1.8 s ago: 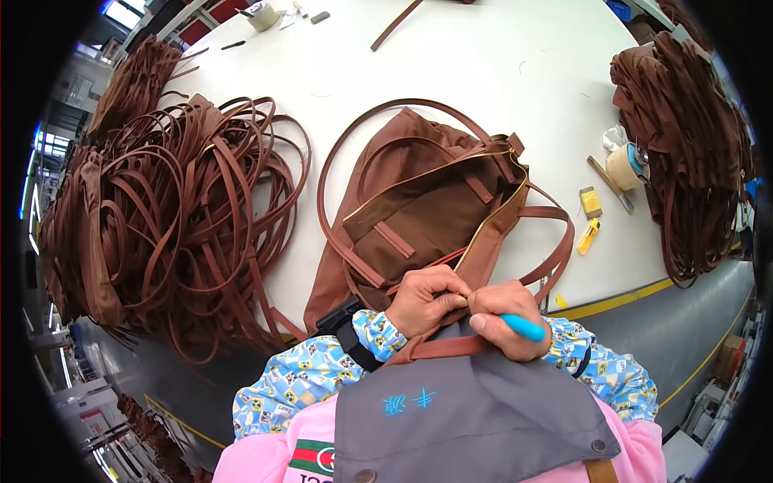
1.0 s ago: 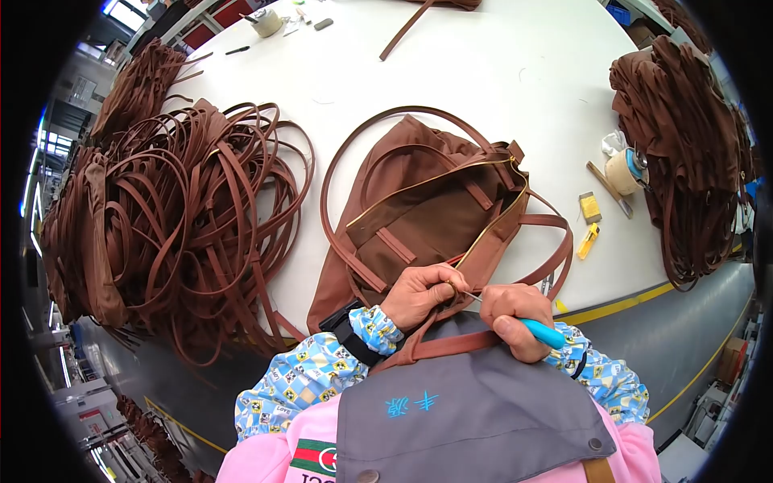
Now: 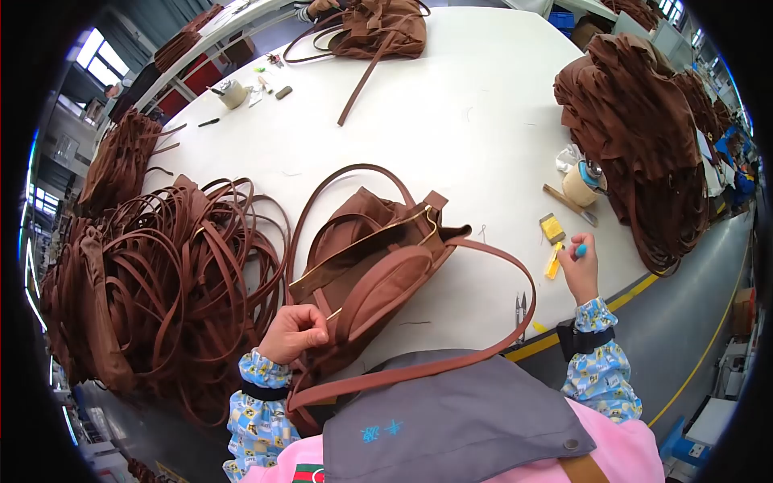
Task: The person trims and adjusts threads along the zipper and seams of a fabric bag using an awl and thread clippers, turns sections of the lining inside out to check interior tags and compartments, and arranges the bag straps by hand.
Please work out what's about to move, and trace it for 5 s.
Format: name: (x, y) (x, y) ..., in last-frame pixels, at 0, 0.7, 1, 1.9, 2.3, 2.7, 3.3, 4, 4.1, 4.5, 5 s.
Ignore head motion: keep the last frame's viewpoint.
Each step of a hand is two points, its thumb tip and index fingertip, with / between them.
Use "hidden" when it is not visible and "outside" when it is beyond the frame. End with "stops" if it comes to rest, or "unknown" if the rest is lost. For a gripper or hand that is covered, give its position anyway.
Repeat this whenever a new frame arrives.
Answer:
brown fabric zipper bag with straps: (368, 272) (380, 276) (380, 272) (349, 292) (378, 266) (380, 284) (381, 298) (376, 297) (376, 297) (377, 290) (395, 288)
blue-handled awl: (579, 251) (537, 262) (541, 256) stops
left hand: (330, 336)/(323, 334) (385, 340)/(381, 315) (376, 356)/(388, 332) (312, 373)/(315, 362) (315, 349)/(324, 333) (333, 386)/(332, 382) (351, 361)/(358, 351) (360, 360)/(354, 350) (362, 361)/(355, 350) (348, 354)/(347, 367) (326, 348)/(329, 372)
right hand: (562, 249)/(571, 244) (525, 257)/(529, 246) (495, 258)/(497, 249) (437, 297)/(439, 293) (453, 293)/(456, 292) (467, 294)/(484, 290) (481, 307)/(498, 308) (498, 290)/(511, 284) (493, 294)/(506, 287) (510, 281)/(514, 278) (516, 316)/(531, 300)

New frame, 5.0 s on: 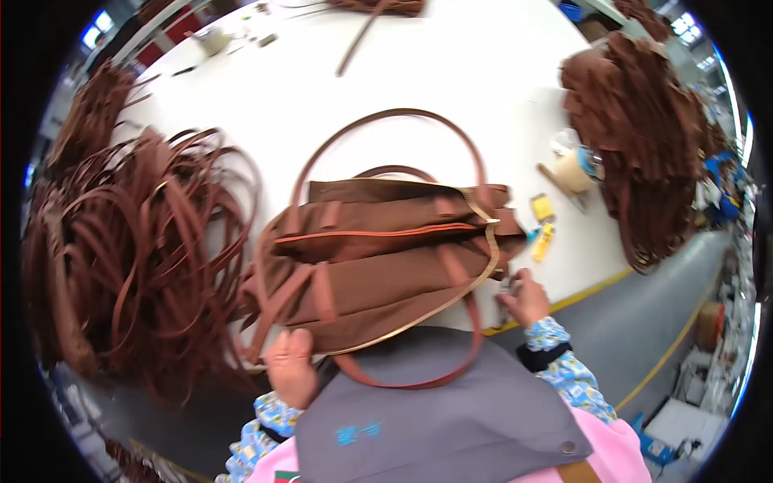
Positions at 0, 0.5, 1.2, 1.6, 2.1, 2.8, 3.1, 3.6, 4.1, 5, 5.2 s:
brown fabric zipper bag with straps: (380, 260) (351, 283) (346, 277) (347, 276) (347, 276) (349, 276) (347, 275) (358, 271) (398, 252) (363, 277) (360, 275)
blue-handled awl: (533, 235) (533, 235) (533, 235) (533, 235) (533, 235) (533, 235) (533, 235) (533, 235) (533, 235) (425, 324) (369, 333)
metal thread clippers: (506, 285) (582, 267) (360, 348) (360, 345) (356, 343) (365, 333) (359, 331) (371, 324) (520, 279) hidden hidden
left hand: (299, 327)/(302, 355) (352, 365)/(323, 387) (361, 354)/(343, 375) (362, 353)/(345, 371) (363, 351)/(347, 367) (365, 347)/(354, 355) (363, 343)/(354, 350) (370, 346)/(359, 353) (320, 313)/(333, 312) (358, 347)/(355, 353) (363, 351)/(361, 342)
right hand: (500, 297)/(517, 282) (579, 257)/(578, 247) (371, 364)/(368, 330) (369, 360)/(365, 328) (363, 359)/(362, 324) (366, 344)/(366, 320) (361, 340)/(365, 316) (368, 336)/(369, 306) (522, 272)/(526, 270) (442, 327)/(439, 310) (376, 332)/(402, 318)

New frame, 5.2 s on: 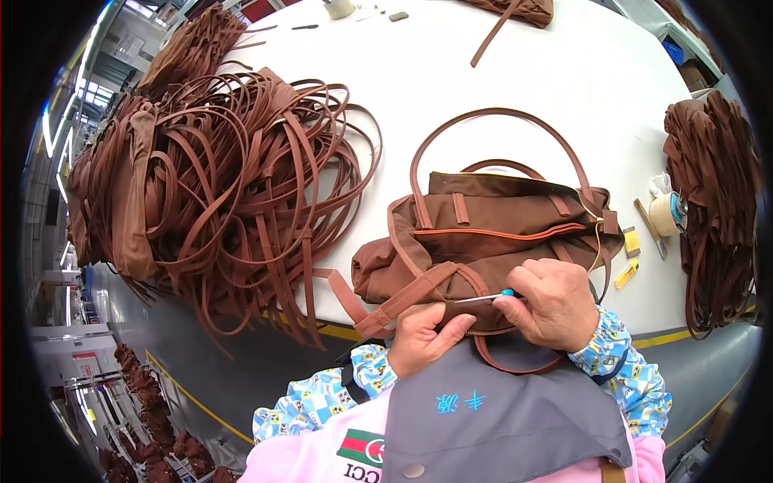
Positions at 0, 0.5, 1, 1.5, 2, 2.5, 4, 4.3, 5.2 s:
brown fabric zipper bag with straps: (489, 248) (485, 246) (485, 246) (484, 246) (484, 246) (485, 247) (485, 247) (501, 245) (527, 254)
blue-handled awl: (505, 295) (497, 289) (495, 289) (496, 288) (496, 288) (496, 288) (613, 236) (619, 283) hidden
left hand: (471, 320)/(470, 312) (473, 320)/(472, 310) (472, 320)/(468, 314) (472, 317)/(463, 317) (474, 318)/(470, 312) (473, 317)/(468, 313) (462, 308)/(461, 314) (443, 352)/(449, 329) (428, 282)/(427, 283)
right hand: (497, 301)/(522, 294) (490, 298)/(514, 291) (489, 298)/(511, 292) (491, 297)/(512, 292) (489, 297)/(511, 292) (487, 297)/(510, 292) (596, 241)/(600, 245) (612, 274)/(616, 265) (606, 297)/(611, 291)

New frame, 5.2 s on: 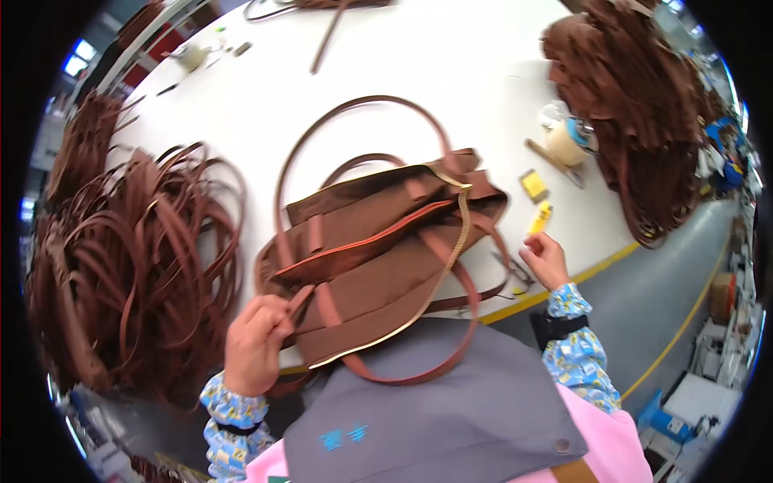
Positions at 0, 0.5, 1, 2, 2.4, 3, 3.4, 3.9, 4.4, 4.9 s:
brown fabric zipper bag with straps: (380, 260) (338, 273) (336, 274) (324, 274) (329, 273) (337, 270) (363, 256) (368, 262) (399, 270) (403, 273)
metal thread clippers: (513, 267) (512, 263) (561, 226) (278, 339) (271, 343) (315, 295) (512, 236) (518, 279) (509, 348) (500, 346)
right hand: (523, 253)/(527, 244) (520, 270)/(525, 267) (556, 230)/(562, 230) (325, 327)/(331, 313) (319, 331)/(324, 316) (396, 269)/(403, 262) (506, 217)/(509, 229) (460, 277)/(486, 276) (458, 349)/(477, 340) (457, 350)/(474, 340)

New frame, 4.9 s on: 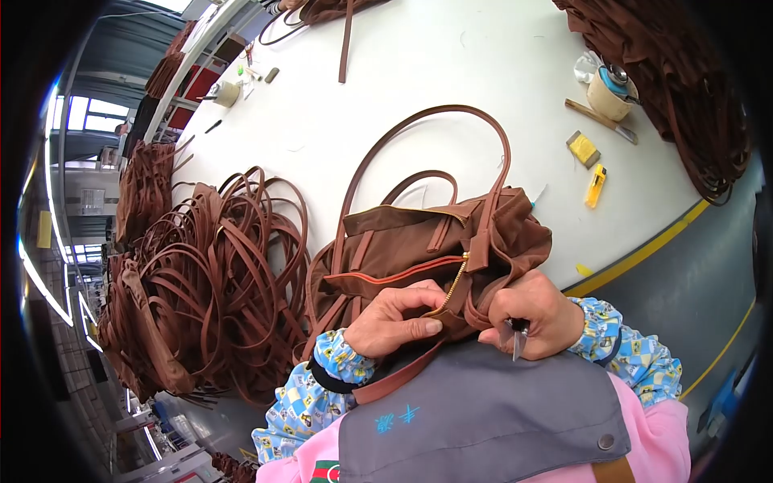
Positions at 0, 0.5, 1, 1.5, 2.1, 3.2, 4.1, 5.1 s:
brown fabric zipper bag with straps: (432, 263) (439, 247) (403, 244) (349, 272) (372, 294) (380, 288) (395, 286) (393, 284)
blue-handled awl: (535, 202) (535, 202) (535, 202) (570, 224) (377, 456) (400, 436) (392, 378) (412, 396)
metal thread clippers: (518, 337) (591, 228) (521, 228) (518, 294) stops
left hand: (445, 328)/(455, 313) (423, 302)/(428, 293) (413, 288)/(417, 285) (397, 314)/(407, 306) (422, 343)/(432, 332) (433, 344)/(436, 331) (448, 340)/(452, 331) (439, 332)/(449, 323)
right hand: (491, 339)/(505, 328) (547, 236)/(562, 241) (525, 227)/(521, 221) (565, 214)/(565, 210) (487, 427)/(490, 405) (479, 417)/(496, 408) (546, 282)/(552, 297) (504, 376)/(520, 367)

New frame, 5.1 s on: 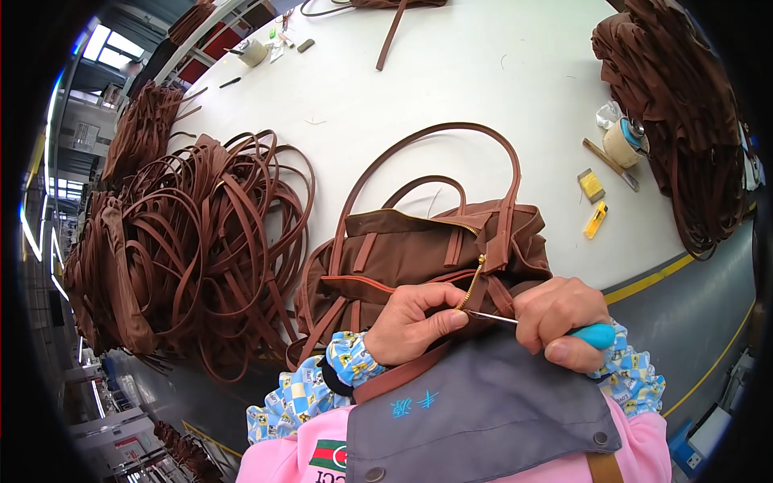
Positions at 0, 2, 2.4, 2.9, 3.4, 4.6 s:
blue-handled awl: (556, 328) (538, 342) (538, 346) (539, 346) (552, 285) (561, 298)
right hand: (545, 354)/(555, 349) (522, 369)/(532, 361) (520, 375)/(531, 364) (522, 372)/(536, 363) (541, 302)/(545, 311) (550, 309)/(556, 315)

